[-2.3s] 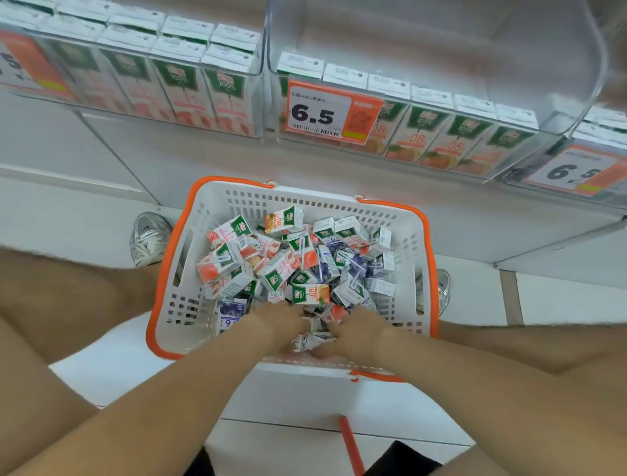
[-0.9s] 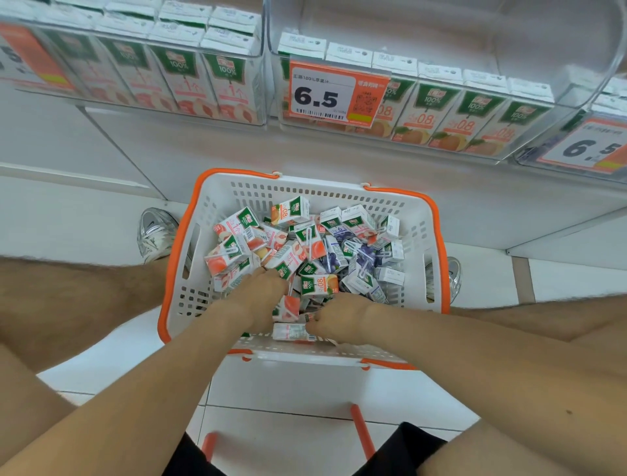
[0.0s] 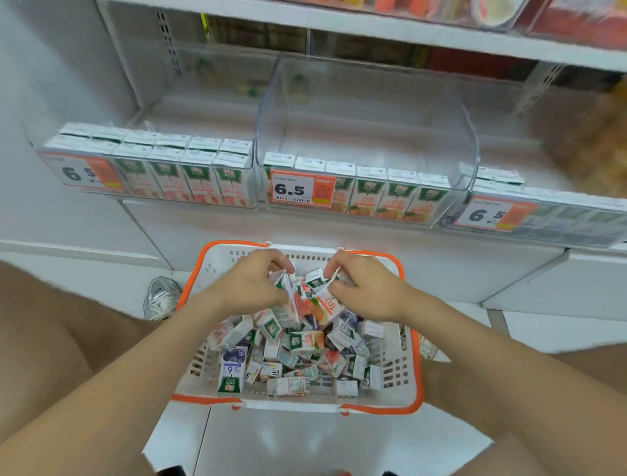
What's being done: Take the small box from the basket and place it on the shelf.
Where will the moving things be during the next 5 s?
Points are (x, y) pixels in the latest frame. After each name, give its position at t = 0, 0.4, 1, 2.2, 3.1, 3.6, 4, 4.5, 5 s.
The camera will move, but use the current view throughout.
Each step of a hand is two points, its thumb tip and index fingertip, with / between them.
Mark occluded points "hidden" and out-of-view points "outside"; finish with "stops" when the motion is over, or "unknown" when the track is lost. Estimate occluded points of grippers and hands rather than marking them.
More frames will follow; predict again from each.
orange juice carton: (321, 298) (310, 184) (278, 148) (285, 146) stops
pink peach juice carton: (286, 299) (275, 213) (256, 197) (112, 71) (98, 103) (91, 118) stops
purple grape juice carton: (233, 369) (233, 369) (233, 369) (233, 369) (233, 369) (233, 369) (233, 369) (233, 369) (237, 332)
left hand: (284, 295)/(294, 271) (291, 207)/(282, 184) (269, 171)/(246, 174) (92, 129)/(68, 110) (121, 146)/(92, 126) (225, 272)/(236, 268) (213, 336)/(240, 329) (230, 361)/(246, 342) (235, 333)/(240, 307)
right hand: (334, 283)/(329, 279) (304, 167)/(306, 152) (290, 130)/(292, 148) (111, 76)/(108, 45) (118, 83)/(108, 97) (281, 266)/(290, 271) (318, 287)/(299, 284) (305, 307)/(281, 293) (317, 298)/(289, 278)

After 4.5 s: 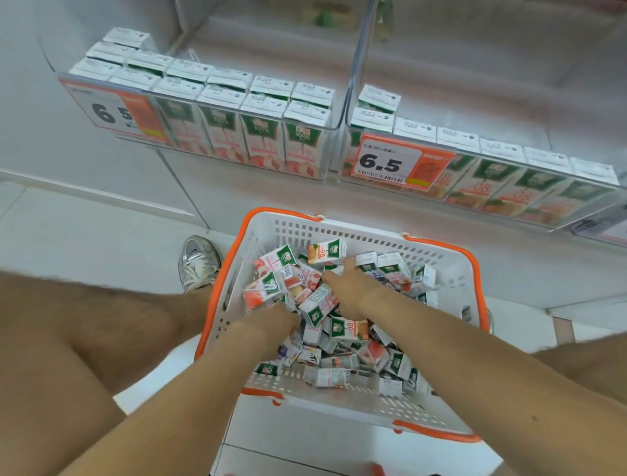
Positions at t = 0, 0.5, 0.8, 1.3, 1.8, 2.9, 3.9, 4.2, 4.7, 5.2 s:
purple grape juice carton: (277, 357) (284, 322) (288, 299) (276, 243) (166, 128) (125, 71) outside outside outside outside
pink peach juice carton: hidden hidden (343, 286) (325, 268) (243, 95) hidden (184, 33) stops
left hand: (273, 350)/(290, 330) (281, 323)/(286, 292) (287, 307)/(280, 289) (283, 236)/(265, 219) (185, 117)/(153, 107) (139, 43)/(142, 62) outside outside outside outside
right hand: (357, 299)/(329, 277) (372, 289)/(340, 261) (355, 298)/(354, 286) (339, 239)/(337, 230) (254, 100)/(256, 45) outside outside outside outside outside

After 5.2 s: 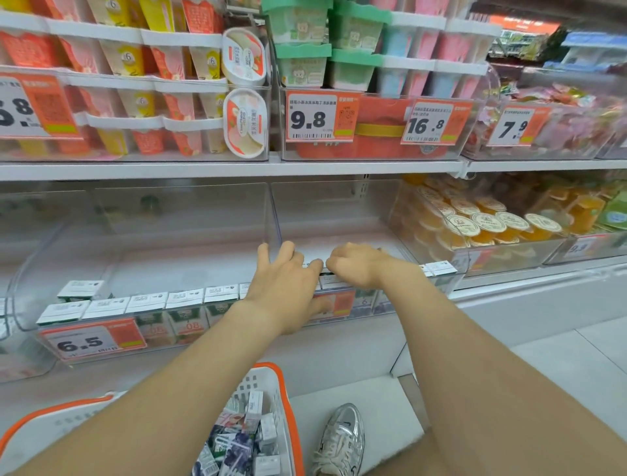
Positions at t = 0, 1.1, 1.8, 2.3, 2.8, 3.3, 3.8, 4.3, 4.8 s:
purple grape juice carton: (338, 267) (352, 265) (352, 265) (352, 265) (352, 265) hidden hidden hidden hidden
purple grape juice carton: hidden hidden hidden (231, 442) (231, 395) (379, 232) (371, 250) (364, 267) (364, 267)
purple grape juice carton: hidden hidden hidden (166, 441) (164, 455) (309, 283) (377, 230) (431, 231) (411, 257)
left hand: (335, 299)/(314, 267) (146, 474)/(154, 472) (190, 445)/(197, 405) (165, 435)/(171, 417) (190, 397)/(208, 375) (303, 257)/(310, 243) (364, 221)/(366, 208) (387, 223)/(384, 216) (382, 290)/(370, 260)
right hand: (334, 262)/(339, 278) (245, 451)/(234, 450) outside (234, 440)/(234, 409) (213, 369)/(215, 369) (386, 209)/(386, 201) (396, 262)/(375, 243) (416, 241)/(417, 213) (422, 266)/(401, 245)

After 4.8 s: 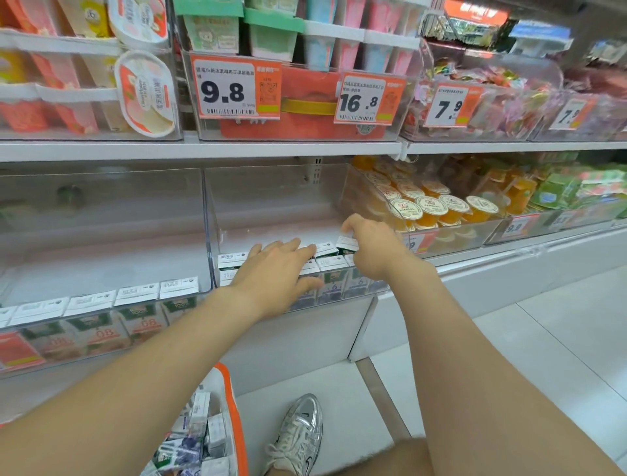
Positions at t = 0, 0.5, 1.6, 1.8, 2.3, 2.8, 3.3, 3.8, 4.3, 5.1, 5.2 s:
purple grape juice carton: (348, 243) (337, 247) (318, 249) (319, 255) (319, 255) (319, 255) hidden hidden hidden hidden hidden
purple grape juice carton: hidden hidden hidden hidden hidden hidden hidden (182, 467) (130, 453) outside outside
left hand: (321, 279)/(312, 248) (300, 285)/(310, 246) (301, 290)/(288, 249) (302, 293)/(290, 254) (244, 290)/(253, 276) outside outside outside (46, 448)/(64, 443) outside outside
right hand: (364, 252)/(345, 231) (342, 246)/(331, 253) (321, 247)/(310, 244) (324, 241)/(320, 252) (267, 323)/(260, 340) outside outside/(202, 475) (208, 450)/(190, 465) (123, 419)/(106, 411) outside outside

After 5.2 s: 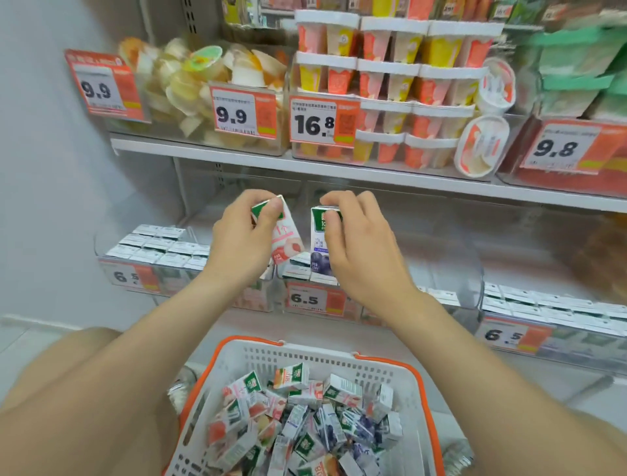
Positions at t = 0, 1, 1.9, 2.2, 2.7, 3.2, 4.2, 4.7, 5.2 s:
pink peach juice carton: (280, 230) hidden (195, 237) stops
purple grape juice carton: (324, 241) (226, 231) (428, 252) (560, 263) outside outside outside hidden hidden
left hand: (275, 197)/(280, 200) (190, 241)/(214, 236) (419, 255)/(413, 240) (556, 268)/(536, 249) (590, 336)/(572, 299) (572, 325)/(571, 302) (342, 443)/(343, 451) outside outside
right hand: (332, 212)/(324, 202) (234, 226)/(232, 201) (405, 233)/(408, 214) (544, 243)/(550, 230) outside outside (396, 450)/(401, 456) outside outside

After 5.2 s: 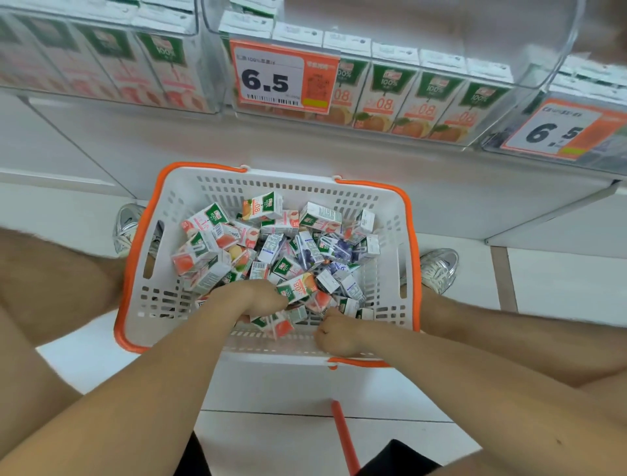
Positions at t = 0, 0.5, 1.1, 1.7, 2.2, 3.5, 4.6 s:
pink peach juice carton: (273, 322) (277, 290) (261, 210) outside outside outside outside
pink peach juice carton: (333, 314) (326, 294) (329, 221) outside outside outside outside
left hand: (276, 302)/(264, 310) (271, 258)/(256, 273) (237, 186)/(263, 202) outside outside outside (51, 19)/outside
right hand: (323, 332)/(328, 339) (331, 288)/(321, 276) (322, 193)/(301, 166) outside outside outside outside

